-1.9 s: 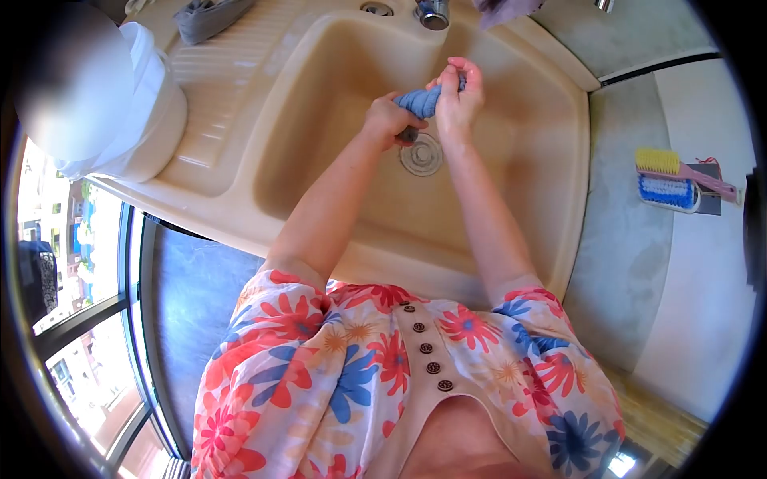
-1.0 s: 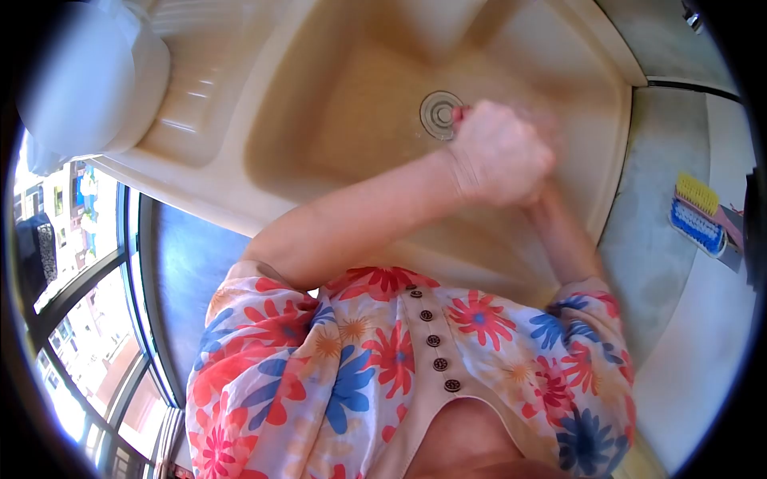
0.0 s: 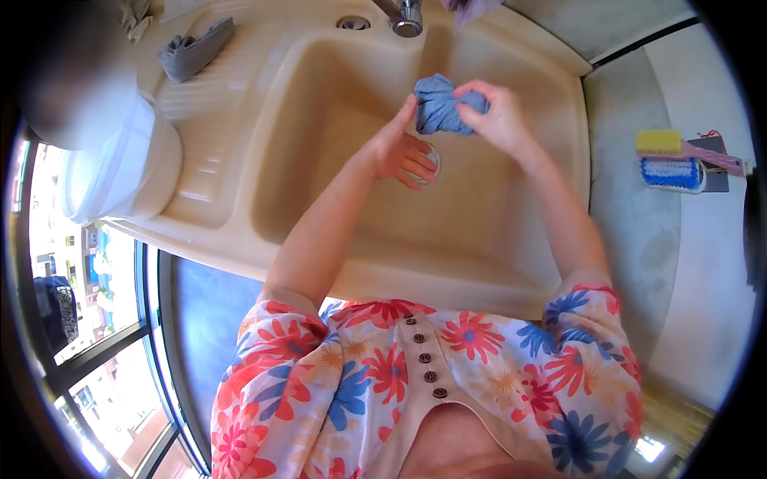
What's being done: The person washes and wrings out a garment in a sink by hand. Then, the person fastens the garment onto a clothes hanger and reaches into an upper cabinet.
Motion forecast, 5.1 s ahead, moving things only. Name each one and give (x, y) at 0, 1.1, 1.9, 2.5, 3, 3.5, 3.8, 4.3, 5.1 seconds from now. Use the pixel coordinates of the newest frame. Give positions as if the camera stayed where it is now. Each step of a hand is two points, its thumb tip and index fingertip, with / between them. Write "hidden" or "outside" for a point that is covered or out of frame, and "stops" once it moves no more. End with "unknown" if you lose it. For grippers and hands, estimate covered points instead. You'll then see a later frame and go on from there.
blue-gray underwear: (445, 105) (413, 176) (426, 166) (420, 178) (441, 151) (432, 121) (420, 104) (414, 117) (403, 99)
left hand: (416, 102)/(429, 152) (439, 151)/(433, 151) (462, 123)/(471, 133) (442, 154)/(437, 148) (454, 158)/(465, 154) (446, 145)/(441, 136) (392, 61)/(417, 63) (431, 95)/(422, 85) (389, 101)/(405, 78)
right hand: (457, 107)/(457, 99) (407, 91)/(411, 97) (469, 47)/(455, 84) (433, 91)/(428, 106) (449, 73)/(454, 82) (406, 85)/(417, 71) (411, 73)/(416, 60) (428, 76)/(422, 77) (378, 79)/(378, 71)

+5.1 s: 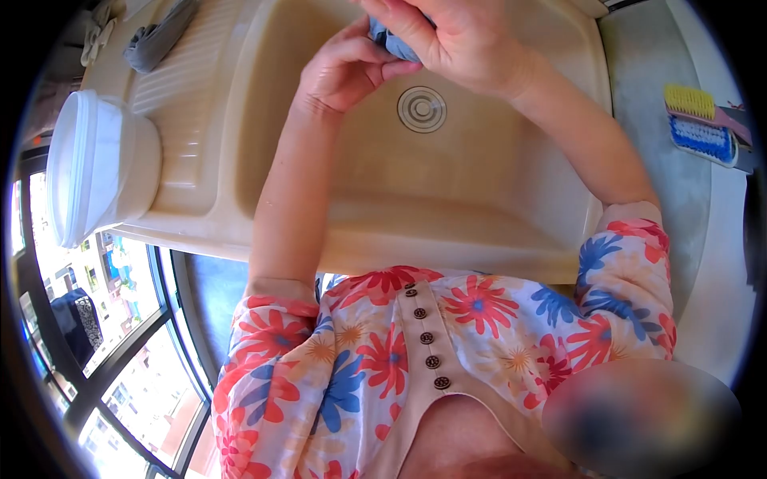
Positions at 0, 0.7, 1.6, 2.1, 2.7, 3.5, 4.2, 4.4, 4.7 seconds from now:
blue-gray underwear: (397, 40) (390, 20) (424, 137) (437, 79) (417, 67) (413, 84) (430, 64) (396, 57) (368, 33)
left hand: (381, 45)/(399, 16) (412, 29)/(429, 20) (490, 183)/(486, 169) (421, 41)/(423, 62) (428, 37)/(441, 63) (442, 88)/(430, 89) (421, 115)/(413, 92) (412, 90)/(395, 81) (371, 25)/(382, 26)
right hand: (358, 18)/(356, 7) (409, 10)/(398, 7) (361, 123)/(374, 130) (438, 14)/(430, 19) outside (393, 41)/(403, 34) (416, 30)/(423, 25) (378, 42)/(384, 35) (366, 23)/(367, 13)

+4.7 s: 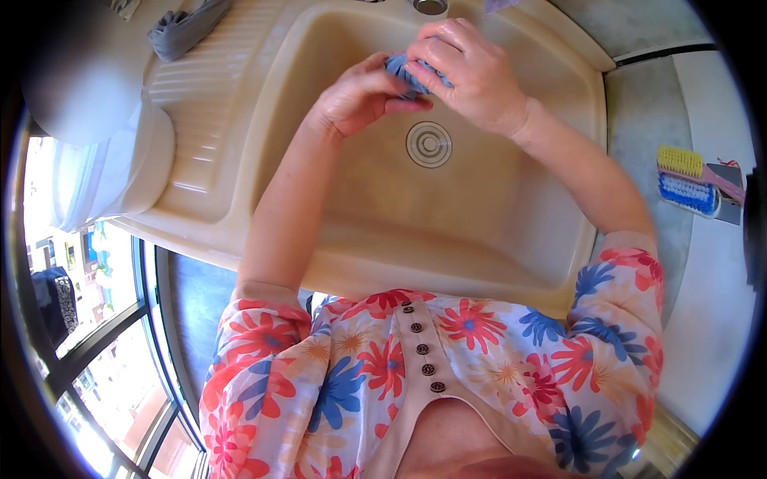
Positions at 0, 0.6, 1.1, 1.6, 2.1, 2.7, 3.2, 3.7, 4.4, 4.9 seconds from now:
blue-gray underwear: (410, 75) (390, 93) (419, 171) (433, 198) (374, 181) (280, 157) (284, 159) (281, 161) (284, 177) (272, 139)
round metal sink stopper: (428, 144) (428, 144) (428, 144) (428, 144) (427, 143) (427, 143) (463, 133) (417, 137) outside outside
left hand: (413, 67)/(420, 68) (384, 61)/(385, 54) (498, 211)/(496, 196) (494, 241)/(489, 225) (449, 137)/(447, 125) (260, 91)/(250, 75) (273, 94)/(268, 80) (273, 101)/(267, 86) (296, 113)/(290, 97) (235, 87)/(230, 80)
right hand: (412, 67)/(415, 57) (410, 74)/(396, 69) (376, 159)/(385, 164) (385, 203)/(395, 204) (413, 117)/(395, 130) (431, 149)/(434, 140) (473, 130)/(462, 137) (423, 140)/(426, 140) outside (289, 98)/(288, 85)

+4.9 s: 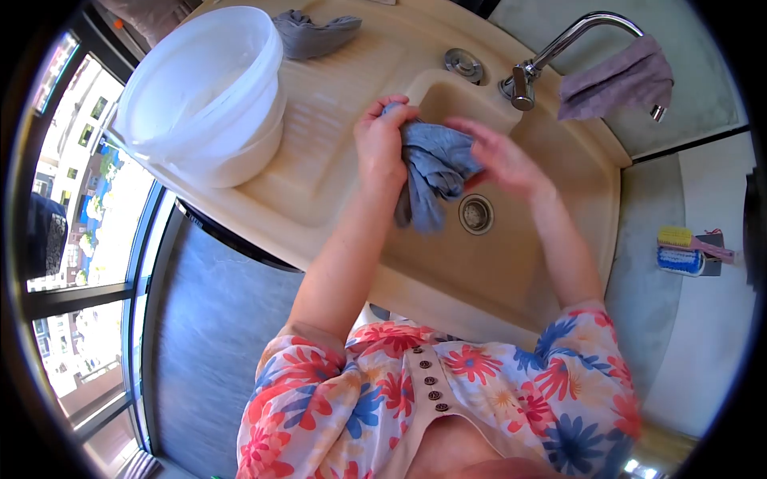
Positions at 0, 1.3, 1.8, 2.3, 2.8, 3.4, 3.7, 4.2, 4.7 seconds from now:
blue-gray underwear: (429, 165) (239, 421) (198, 426) (210, 395) (126, 387) (232, 448) (219, 440) (186, 405) (191, 380)
left hand: (412, 109)/(405, 100) (181, 423)/(188, 416) (192, 424)/(188, 415) (182, 414)/(182, 411) (167, 423)/(159, 416) (193, 468)/(172, 444) (210, 430)/(191, 411) (194, 404)/(188, 391) (212, 365)/(216, 359)
right hand: (467, 141)/(450, 129) (258, 407)/(248, 389) (186, 402)/(186, 397) (184, 368)/(181, 362) (161, 342)/(153, 334) (226, 407)/(215, 390) (198, 437)/(201, 429) (158, 412)/(156, 409) (120, 383)/(122, 383)

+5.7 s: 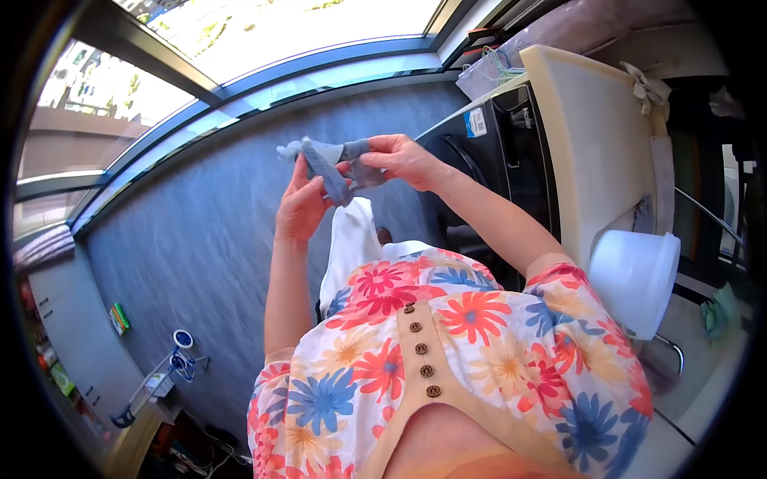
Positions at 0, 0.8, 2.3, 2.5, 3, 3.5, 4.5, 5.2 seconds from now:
blue-gray underwear: (333, 165) (357, 41) (350, 27) (330, 31) (266, 66) (237, 131) (135, 256) (92, 287)
gray wire clothes hanger: hidden hidden (499, 80) (470, 70) (362, 24) (244, 48) (130, 204) (83, 265)
left hand: (320, 180)/(316, 146) (346, 50)/(347, 38) (348, 33)/(344, 27) (327, 40)/(323, 31) (265, 76)/(255, 60) (239, 136)/(230, 119) (131, 285)/(125, 272) (96, 306)/(88, 299)
right hand: (363, 157)/(353, 155) (353, 38)/(345, 46) (524, 80)/(525, 81) (488, 67)/(490, 70) (419, 59)/(419, 61) (251, 37)/(253, 57) (113, 173)/(126, 181) (76, 269)/(85, 268)

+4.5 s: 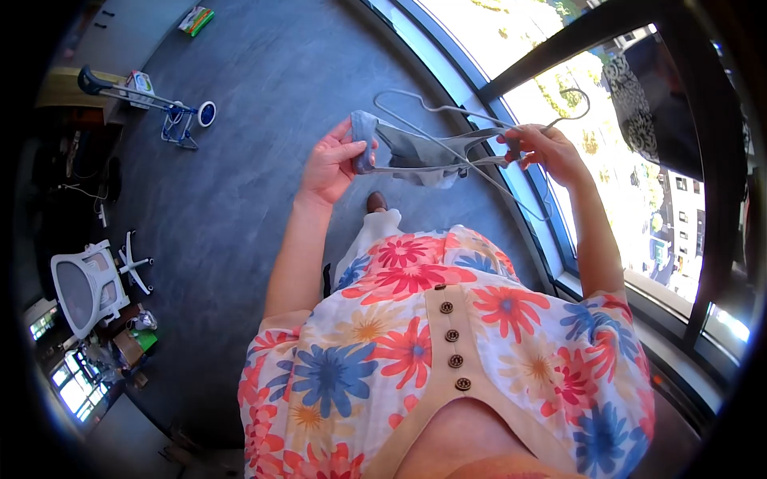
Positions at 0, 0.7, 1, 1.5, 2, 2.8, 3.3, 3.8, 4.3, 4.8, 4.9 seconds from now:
blue-gray underwear: (413, 156) (296, 26) outside outside outside outside outside outside outside hidden hidden
gray wire clothes hanger: (479, 141) (332, 8) outside outside outside outside outside outside outside hidden hidden
left hand: (360, 144)/(365, 118) (258, 33)/(262, 11) outside outside outside outside outside outside outside unknown
right hand: (525, 124)/(507, 135) outside/(327, 10) outside outside outside outside outside outside outside unknown

